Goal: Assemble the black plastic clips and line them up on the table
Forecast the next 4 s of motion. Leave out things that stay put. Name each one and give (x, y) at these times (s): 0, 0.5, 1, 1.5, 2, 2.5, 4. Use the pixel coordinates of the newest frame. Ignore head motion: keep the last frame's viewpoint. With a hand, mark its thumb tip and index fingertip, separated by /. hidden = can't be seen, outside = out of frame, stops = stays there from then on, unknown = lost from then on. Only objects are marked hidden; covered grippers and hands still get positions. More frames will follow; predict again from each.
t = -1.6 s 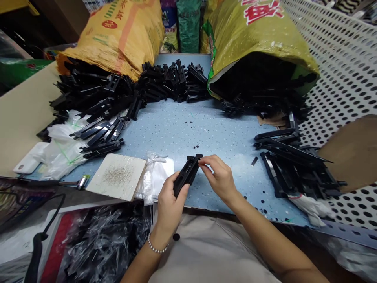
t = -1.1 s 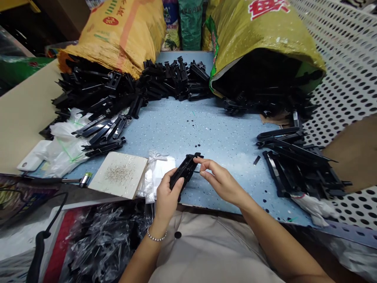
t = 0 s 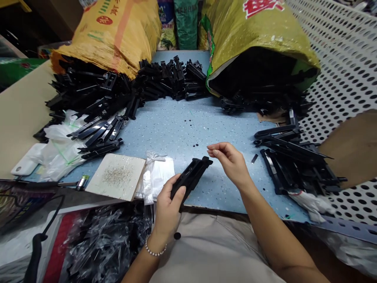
left hand: (183, 187)/(181, 176) (183, 186)/(180, 175) (184, 188)/(180, 176) (180, 185)/(177, 173) (181, 192)/(177, 177) (181, 195)/(178, 177) (178, 180)/(186, 185)
right hand: (214, 152)/(211, 150) (206, 164)/(202, 163) (204, 164)/(204, 164) (207, 170)/(208, 171) (206, 166)/(206, 170) (208, 170)/(206, 173) (201, 177)/(197, 151)

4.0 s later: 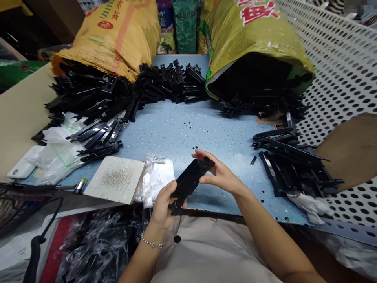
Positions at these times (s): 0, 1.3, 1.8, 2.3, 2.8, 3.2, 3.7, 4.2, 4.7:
black plastic clip: (190, 181) (182, 187) (170, 182) (176, 168) (206, 179) stops
black plastic clip: hidden hidden hidden hidden hidden (204, 139) (189, 160) (182, 157) (225, 170)
black plastic clip: hidden hidden hidden hidden (226, 112) (216, 119) (216, 119) (216, 119) (196, 137)
left hand: (177, 183)/(185, 188) (194, 179)/(185, 161) (182, 170)/(176, 156) (179, 160)/(180, 158) (199, 168)/(197, 155) (194, 137)/(213, 144) (199, 158)/(192, 144) (184, 155)/(186, 152) (183, 154)/(186, 150)
right hand: (201, 180)/(196, 154) (198, 170)/(200, 166) (193, 173)/(198, 181) (190, 179)/(195, 178) (228, 110)/(222, 109) (207, 133)/(199, 131) (197, 142)/(197, 150) (192, 167)/(195, 172) (201, 151)/(190, 144)

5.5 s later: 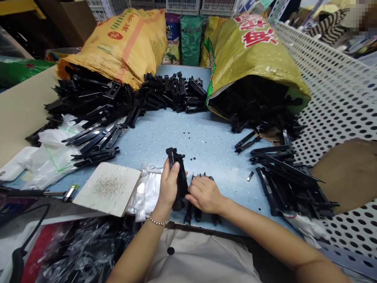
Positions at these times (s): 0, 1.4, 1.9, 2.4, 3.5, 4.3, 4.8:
black plastic clip: (178, 178) hidden (202, 184) stops
black plastic clip: (247, 141) (177, 183) (187, 199) (184, 198) hidden (192, 176) (192, 176)
black plastic clip: hidden hidden (238, 122) (236, 136) (179, 185) (178, 196) (191, 173)
left hand: (177, 163)/(177, 160) (178, 165)/(183, 167) (183, 188)/(178, 175) (187, 183)/(182, 168) (183, 169)/(188, 169) (179, 176)/(192, 187) (160, 192)/(161, 196)
right hand: (184, 200)/(190, 197) (186, 211)/(190, 205) (230, 129)/(237, 121) (237, 144)/(236, 134) (184, 213)/(186, 203) (213, 184)/(209, 164) (195, 195)/(193, 182)

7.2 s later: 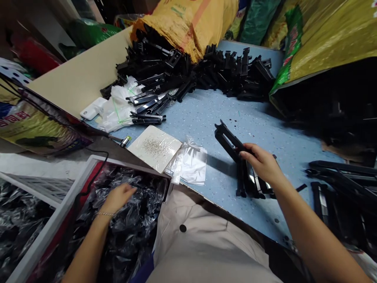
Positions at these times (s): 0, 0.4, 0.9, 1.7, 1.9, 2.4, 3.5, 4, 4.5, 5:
black plastic clip: (252, 181) (252, 181) (252, 181) (252, 181) (252, 181) (252, 181) (252, 181) (252, 181) (242, 173) (237, 173)
black plastic clip: (231, 144) (223, 150) (205, 151) (203, 177) (205, 176) (210, 177) (207, 163) (135, 189) hidden hidden
clear plastic bag: hidden (192, 158) (191, 159) (192, 159) (189, 158) (189, 160) (205, 163) (143, 190) hidden hidden
right hand: (240, 153)/(237, 149) (228, 161)/(224, 160) (210, 158)/(208, 160) (212, 183)/(208, 185) (211, 178)/(208, 183) (216, 184)/(209, 187) (213, 181)/(211, 175) (193, 198)/(181, 189) (245, 183)/(247, 173) (237, 181)/(230, 182)

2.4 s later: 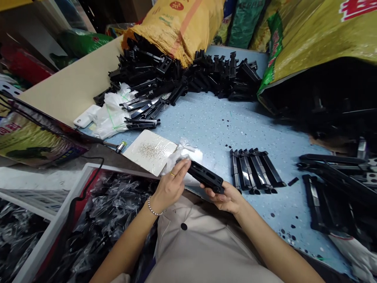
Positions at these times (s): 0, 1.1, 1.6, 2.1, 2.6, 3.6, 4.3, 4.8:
black plastic clip: (242, 171) (242, 171) (242, 171) (237, 171) (231, 171) (206, 172) (175, 179) hidden
black plastic clip: (205, 177) (202, 163) (132, 193) hidden hidden hidden hidden hidden
clear plastic bag: (184, 161) (200, 163) (140, 194) hidden hidden hidden hidden hidden
clear plastic bag: hidden hidden hidden hidden (189, 162) (185, 159) (174, 175) hidden
left hand: (180, 179)/(188, 162) (203, 197)/(217, 183) (126, 201)/(122, 186) (150, 201)/(141, 210) (185, 167)/(184, 166) (187, 180)/(194, 158) (175, 200)/(183, 185) (132, 209)/(123, 215)
right hand: (212, 184)/(206, 187) (209, 180)/(207, 175) (188, 197)/(177, 190) (240, 181)/(242, 171) (232, 179)/(225, 180) (207, 178)/(201, 179) (207, 194)/(198, 183) (255, 182)/(256, 174)

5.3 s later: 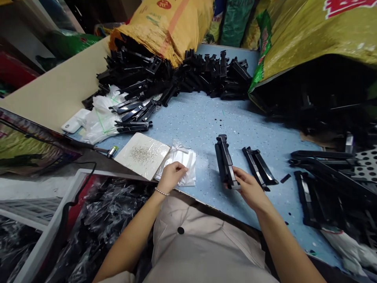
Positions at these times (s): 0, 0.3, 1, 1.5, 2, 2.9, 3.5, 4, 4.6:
black plastic clip: (226, 162) (211, 154) (197, 145) (204, 174) (184, 165) hidden hidden hidden hidden
black plastic clip: (260, 167) (260, 167) (260, 167) (260, 167) (260, 167) (255, 166) (212, 160) (200, 158) (205, 180)
left hand: (185, 169)/(183, 173) (190, 173)/(186, 172) (182, 169)/(177, 171) (167, 173)/(176, 168) (187, 195)/(200, 176) (122, 205)/(111, 217) (186, 174)/(176, 176) (185, 175)/(182, 178) (170, 172)/(176, 157)
right hand: (230, 174)/(223, 170) (212, 169)/(209, 166) (197, 158)/(197, 158) (214, 189)/(209, 189) (193, 181)/(190, 179) (260, 176)/(261, 179) (213, 171)/(206, 170) (200, 168)/(194, 168) (205, 189)/(198, 190)

